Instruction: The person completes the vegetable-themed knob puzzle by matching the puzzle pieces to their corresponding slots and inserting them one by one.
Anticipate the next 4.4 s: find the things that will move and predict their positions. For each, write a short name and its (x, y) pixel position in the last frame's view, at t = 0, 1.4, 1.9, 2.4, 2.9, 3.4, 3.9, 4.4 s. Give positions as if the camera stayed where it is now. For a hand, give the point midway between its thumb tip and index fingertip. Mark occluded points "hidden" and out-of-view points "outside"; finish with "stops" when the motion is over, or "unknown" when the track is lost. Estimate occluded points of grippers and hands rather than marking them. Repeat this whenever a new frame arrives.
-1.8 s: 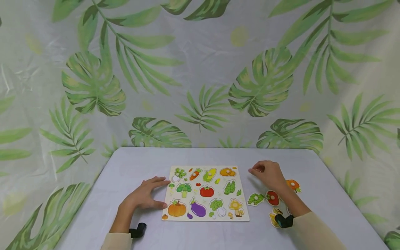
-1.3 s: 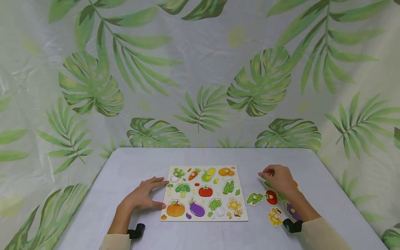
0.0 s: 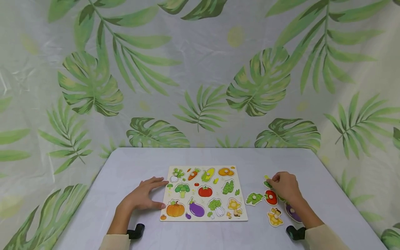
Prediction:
broccoli puzzle piece: (270, 182) (254, 170) (237, 169) (218, 173) (203, 179) (190, 184) (183, 188) (182, 189)
right hand: (271, 182) (256, 170) (239, 168) (221, 172) (205, 178) (193, 184) (185, 187) (183, 189)

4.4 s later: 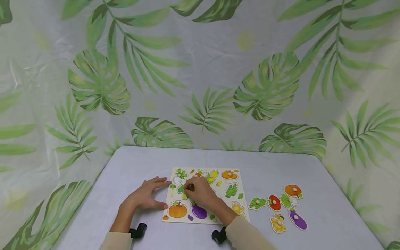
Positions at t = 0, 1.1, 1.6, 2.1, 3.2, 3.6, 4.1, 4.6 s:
right hand: (186, 190) (193, 184) (202, 182) (221, 180) (267, 192) (273, 197) stops

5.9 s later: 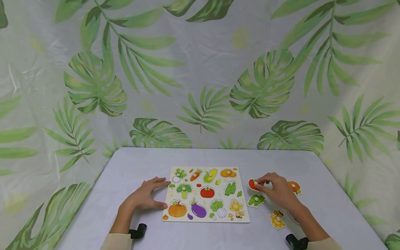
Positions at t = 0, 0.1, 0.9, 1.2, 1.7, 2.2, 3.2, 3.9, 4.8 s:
red tomato puzzle piece: (255, 185) (252, 184) (228, 184) (220, 186) (211, 191) (207, 192) stops
right hand: (257, 184) (254, 183) (230, 183) (223, 186) (214, 189) (209, 190) (210, 188) (222, 182) (246, 182)

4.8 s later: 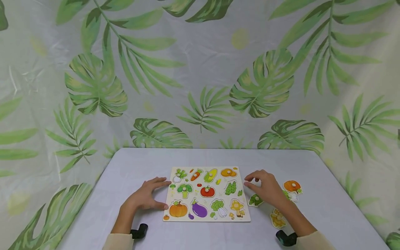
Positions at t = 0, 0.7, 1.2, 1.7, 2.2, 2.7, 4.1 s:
green pea pod puzzle piece: (256, 200) (256, 200) (257, 201) (256, 198) (253, 187) (247, 184) (232, 188)
right hand: (247, 182) (254, 192) (256, 198) (258, 196) (255, 186) (248, 183) (233, 187)

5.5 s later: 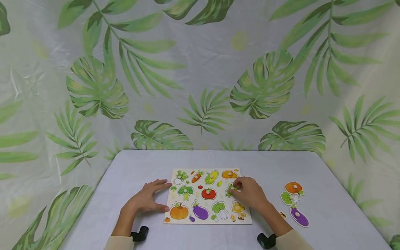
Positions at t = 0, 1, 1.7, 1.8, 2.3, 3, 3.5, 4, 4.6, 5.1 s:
orange pumpkin puzzle piece: (294, 188) (294, 188) (294, 188) (294, 188) (294, 188) (293, 188) (293, 185) (284, 183) (264, 180) (244, 181)
right hand: (233, 189) (260, 178) (285, 179) (287, 180) (292, 187) (296, 187) (294, 184) (285, 181) (265, 177) (246, 179)

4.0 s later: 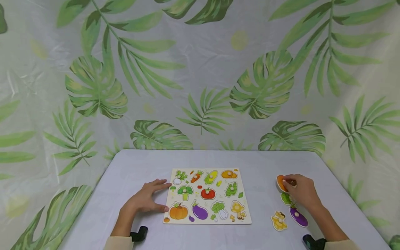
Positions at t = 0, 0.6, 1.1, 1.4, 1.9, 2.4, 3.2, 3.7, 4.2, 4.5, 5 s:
orange pumpkin puzzle piece: (284, 183) (264, 180) (244, 181) (229, 186) (209, 193) (193, 202) (180, 211) stops
right hand: (285, 181) (265, 177) (245, 179) (231, 185) (210, 192) (196, 200) (182, 209) (178, 211) (178, 211) (180, 209) (189, 200)

